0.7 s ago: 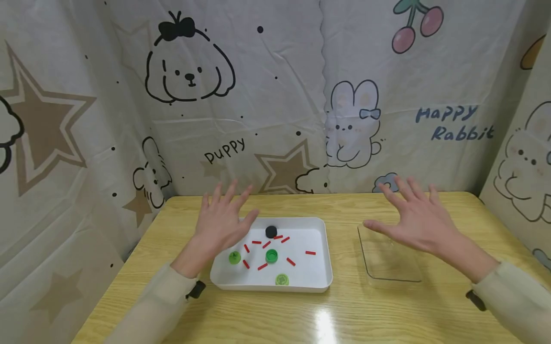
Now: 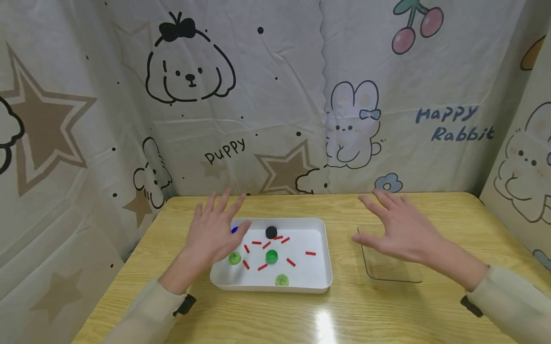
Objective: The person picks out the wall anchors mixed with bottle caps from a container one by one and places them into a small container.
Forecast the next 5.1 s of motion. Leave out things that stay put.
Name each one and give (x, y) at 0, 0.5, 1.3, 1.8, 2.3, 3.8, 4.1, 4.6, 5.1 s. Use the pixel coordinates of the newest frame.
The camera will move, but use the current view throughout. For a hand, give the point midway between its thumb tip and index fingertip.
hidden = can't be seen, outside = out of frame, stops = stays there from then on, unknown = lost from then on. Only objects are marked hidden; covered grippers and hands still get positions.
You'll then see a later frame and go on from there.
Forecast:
red wall anchor: (310, 253) (310, 253) (310, 253) (310, 253) (310, 253) (299, 256) stops
left hand: (247, 207) (231, 216) (218, 234) (215, 243) (217, 243) (220, 243) stops
right hand: (354, 214) (338, 222) (316, 240) (310, 245) (311, 248) (301, 250) stops

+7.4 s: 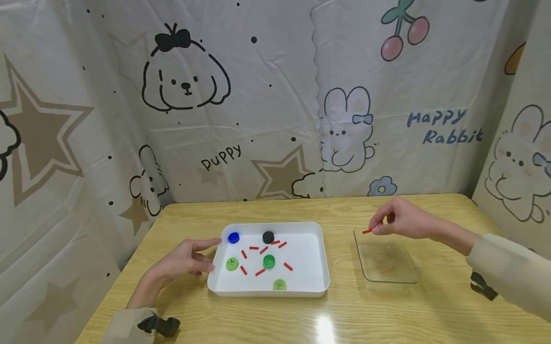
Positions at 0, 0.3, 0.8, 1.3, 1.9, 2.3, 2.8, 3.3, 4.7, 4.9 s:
red wall anchor: (367, 231) (370, 236) (368, 238) (367, 241) (368, 248) stops
right hand: (369, 230) (372, 234) (370, 237) (368, 238) (362, 234) (344, 233) (315, 242) (298, 250) (286, 264) (286, 265)

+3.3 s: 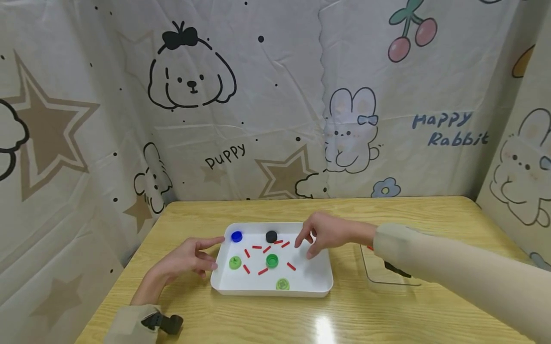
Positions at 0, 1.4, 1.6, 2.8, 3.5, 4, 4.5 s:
red wall anchor: (292, 267) (292, 266) (291, 266) (291, 265) (293, 250) (303, 244) (317, 238)
right hand: (302, 250) (290, 264) (289, 265) (289, 264) (292, 250) (302, 244) (315, 239)

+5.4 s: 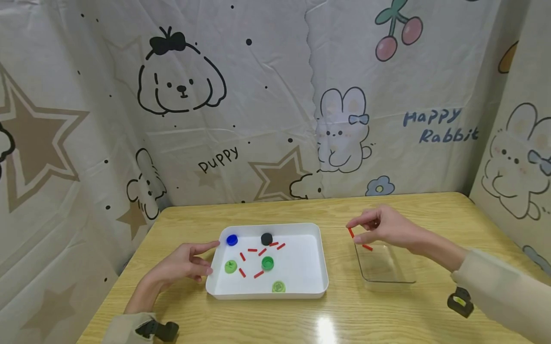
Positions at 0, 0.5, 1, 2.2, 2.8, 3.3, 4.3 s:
red wall anchor: (351, 233) (365, 238) (363, 241) (362, 251) (362, 251) (362, 251) hidden
right hand: (347, 231) (360, 237) (358, 240) (358, 241) (339, 234) (316, 241) (292, 247)

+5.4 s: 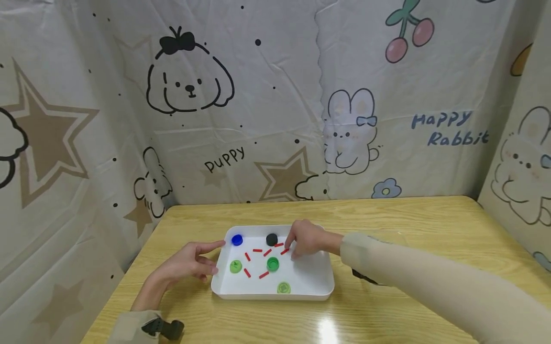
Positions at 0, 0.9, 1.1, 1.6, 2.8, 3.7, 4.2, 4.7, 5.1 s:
red wall anchor: (285, 251) (285, 253) (285, 254) (285, 254) (282, 246) (294, 241) (308, 239) (329, 235) (351, 234)
right hand: (289, 251) (288, 252) (288, 251) (287, 251) (285, 245) (298, 239) (311, 238) (332, 233) (352, 234)

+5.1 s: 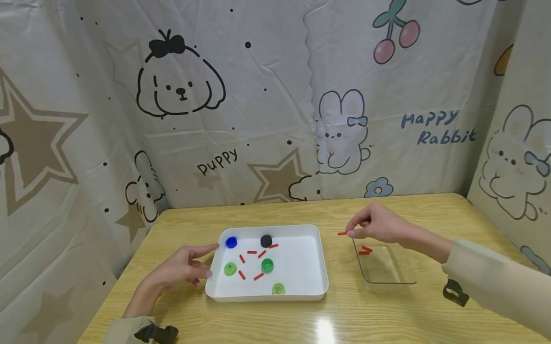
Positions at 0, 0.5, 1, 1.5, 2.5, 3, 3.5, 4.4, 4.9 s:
red wall anchor: (342, 233) (364, 238) (368, 242) (374, 241) (377, 259) (377, 259) (377, 259) (377, 259) hidden
right hand: (344, 233) (364, 237) (371, 241) (375, 242) (378, 240) (363, 236) (336, 239) (298, 242) (285, 238)

